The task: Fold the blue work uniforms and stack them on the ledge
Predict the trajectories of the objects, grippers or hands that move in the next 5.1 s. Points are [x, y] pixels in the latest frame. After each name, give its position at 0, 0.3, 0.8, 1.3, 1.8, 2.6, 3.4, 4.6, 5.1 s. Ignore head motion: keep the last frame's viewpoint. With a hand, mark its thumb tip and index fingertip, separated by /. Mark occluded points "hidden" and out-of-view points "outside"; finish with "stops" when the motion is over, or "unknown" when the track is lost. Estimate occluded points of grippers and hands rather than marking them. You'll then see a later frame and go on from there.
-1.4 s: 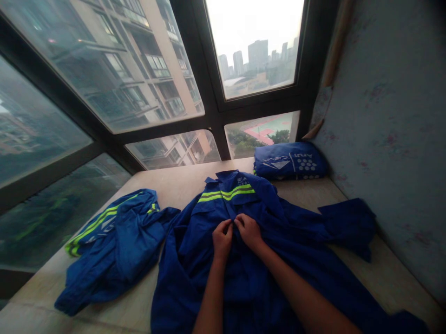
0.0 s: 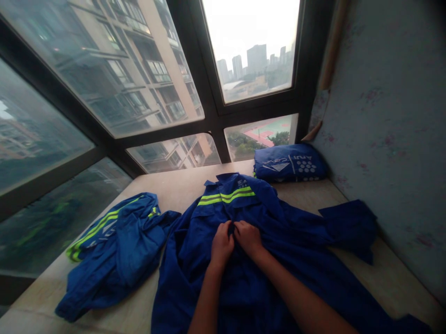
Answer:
blue work jacket with neon chest stripes: [238, 254] [234, 252] [234, 249] stops
left hand: [232, 234]/[233, 222] [219, 224]/[222, 214] [222, 209]/[222, 207] [220, 211]/[222, 205] [227, 203]/[225, 205] [227, 203]/[225, 204] [225, 201]/[225, 204] [227, 206]/[226, 205] [227, 206]/[226, 205]
right hand: [237, 228]/[233, 227] [234, 225]/[233, 228] [224, 211]/[225, 208] [232, 204]/[228, 202] [229, 205]/[227, 203] [232, 203]/[229, 200] [227, 207]/[225, 203] [229, 203]/[228, 207] [229, 202]/[230, 208]

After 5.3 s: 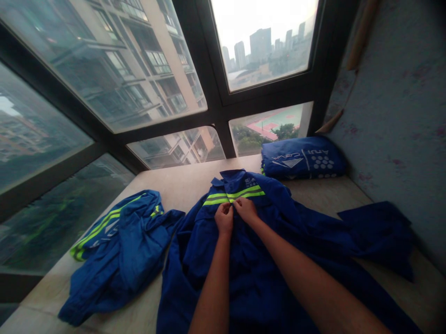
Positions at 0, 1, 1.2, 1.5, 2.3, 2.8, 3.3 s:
blue work jacket with neon chest stripes: [240, 249] [237, 248] [241, 251] [244, 256] [251, 249] [251, 260] [253, 265]
left hand: [233, 207]/[231, 204] [225, 213]/[224, 203] [219, 256]/[219, 239] [230, 286]/[226, 263] [223, 248]/[221, 232] outside/[245, 321] outside/[253, 330]
right hand: [235, 203]/[234, 206] [237, 205]/[232, 202] [237, 206]/[233, 204] [237, 211]/[231, 206] [308, 263]/[297, 246] [301, 328]/[284, 316] [296, 330]/outside

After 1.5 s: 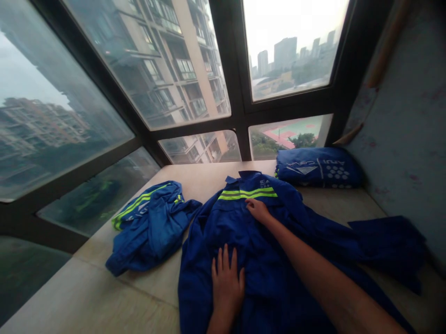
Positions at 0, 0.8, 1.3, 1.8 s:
blue work jacket with neon chest stripes: [252, 247] [259, 241] [259, 249] [261, 251]
left hand: [238, 269]/[236, 250] [234, 237]/[233, 223] [242, 306]/[250, 296] [246, 307]/[257, 302]
right hand: [249, 207]/[244, 203] [313, 262]/[304, 245] [300, 312]/[285, 298] [294, 307]/[287, 311]

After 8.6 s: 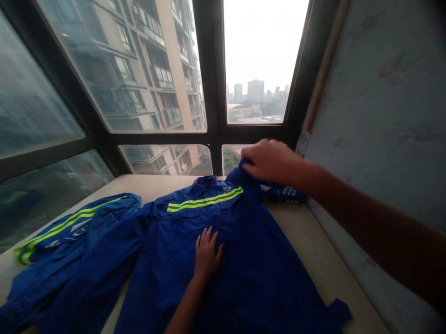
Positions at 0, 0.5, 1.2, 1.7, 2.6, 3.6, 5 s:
left hand: [221, 245]/[219, 233] [222, 248]/[214, 244] [221, 243]/[219, 242] [226, 238]/[230, 238] [253, 297]/[250, 290] unknown

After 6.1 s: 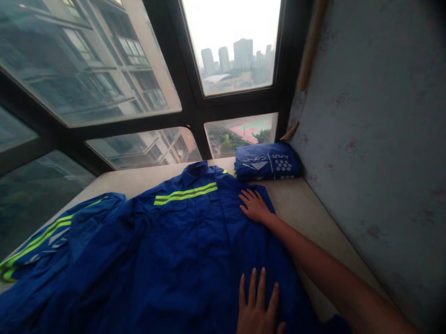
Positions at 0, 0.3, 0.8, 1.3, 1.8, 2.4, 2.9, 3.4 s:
blue work jacket with neon chest stripes: [199, 246] [202, 255] [202, 255] [204, 253] [203, 251] [205, 251] [190, 261] [182, 264]
left hand: [281, 319]/[279, 285] [300, 325]/[288, 284] [326, 332]/[327, 323] outside outside/[328, 301] [328, 329]/[323, 313] unknown
right hand: [241, 206]/[238, 196] [245, 207]/[241, 197] [245, 206]/[241, 196] [278, 202]/[276, 194] [272, 200]/[272, 194] [257, 190]/[256, 192] [216, 185]/[221, 182] [209, 210]/[205, 206]

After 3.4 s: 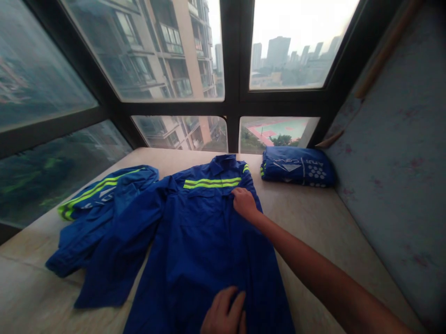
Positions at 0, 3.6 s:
blue work jacket with neon chest stripes: [208, 239] [231, 235]
left hand: [235, 314]/[246, 294] [46, 168]/[38, 184]
right hand: [236, 198]/[231, 193] [254, 205]/[247, 197]

